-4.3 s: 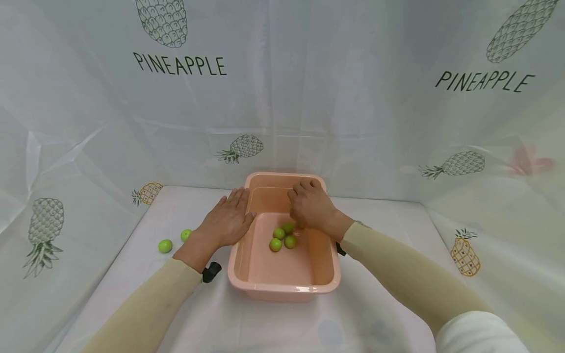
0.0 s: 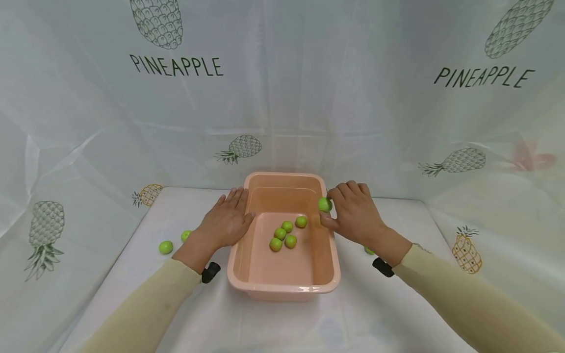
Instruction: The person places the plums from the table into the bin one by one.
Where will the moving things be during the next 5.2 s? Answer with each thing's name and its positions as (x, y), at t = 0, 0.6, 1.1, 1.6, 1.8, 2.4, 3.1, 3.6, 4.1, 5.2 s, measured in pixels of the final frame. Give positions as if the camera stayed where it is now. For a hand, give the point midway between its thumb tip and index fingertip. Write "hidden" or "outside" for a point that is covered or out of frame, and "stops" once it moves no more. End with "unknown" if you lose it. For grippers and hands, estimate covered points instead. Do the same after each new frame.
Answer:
green plum: (325, 204) (292, 231) (289, 240) (287, 246) (286, 253) (303, 282) stops
green plum: (369, 250) (369, 250) (369, 250) (369, 250) (369, 250) hidden hidden (370, 247) (370, 243) (361, 211)
right hand: (330, 209) (297, 235) (292, 243) (293, 246) (292, 246) (308, 224) (372, 237) (381, 250) (381, 245) (371, 215)

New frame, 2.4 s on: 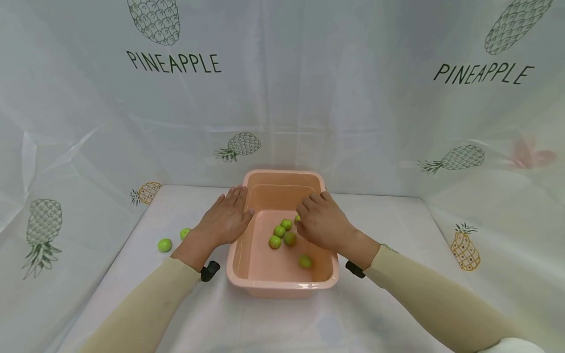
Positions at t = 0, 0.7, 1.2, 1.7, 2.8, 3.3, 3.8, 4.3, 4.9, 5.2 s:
green plum: hidden hidden (369, 245) (369, 240) (360, 208) (328, 189) (294, 200) (292, 213) (297, 224) (299, 229)
right hand: (307, 221) (371, 235) (380, 248) (379, 242) (370, 212) (337, 193) (301, 202) (299, 215) stops

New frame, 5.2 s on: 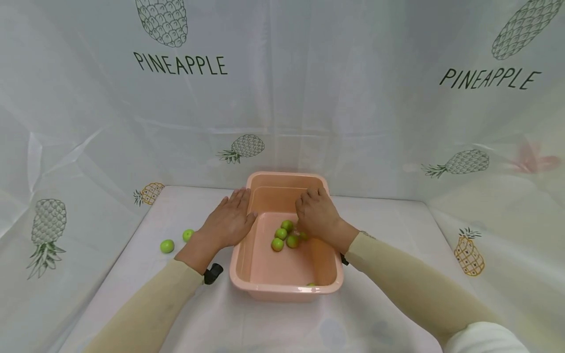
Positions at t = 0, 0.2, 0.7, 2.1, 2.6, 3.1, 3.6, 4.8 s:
green plum: (167, 246) (167, 246) (167, 246) (167, 246) (166, 247) (169, 247) (184, 245) (240, 191)
right hand: (304, 218) (306, 215) (318, 209) (319, 217) stops

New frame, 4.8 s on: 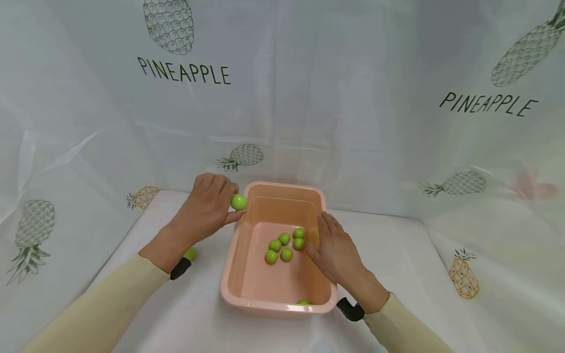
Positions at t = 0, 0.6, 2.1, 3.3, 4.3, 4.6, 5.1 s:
green plum: (238, 201) (267, 214) (265, 215) (264, 215) (267, 230) stops
left hand: (237, 205) (265, 217) (263, 219) (262, 218) (236, 203) (204, 216) (185, 246)

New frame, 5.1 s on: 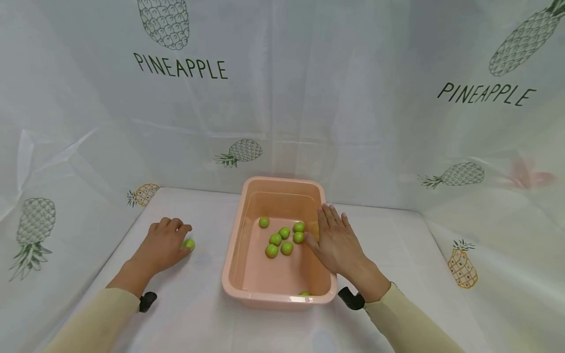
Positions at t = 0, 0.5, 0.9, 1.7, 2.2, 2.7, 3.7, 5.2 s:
green plum: (189, 244) (189, 246) (189, 246) (193, 216) (207, 204) (228, 201) (262, 215) (263, 241)
left hand: (186, 241) (185, 247) (183, 249) (187, 219) (202, 205) (225, 204) (263, 220) (264, 219)

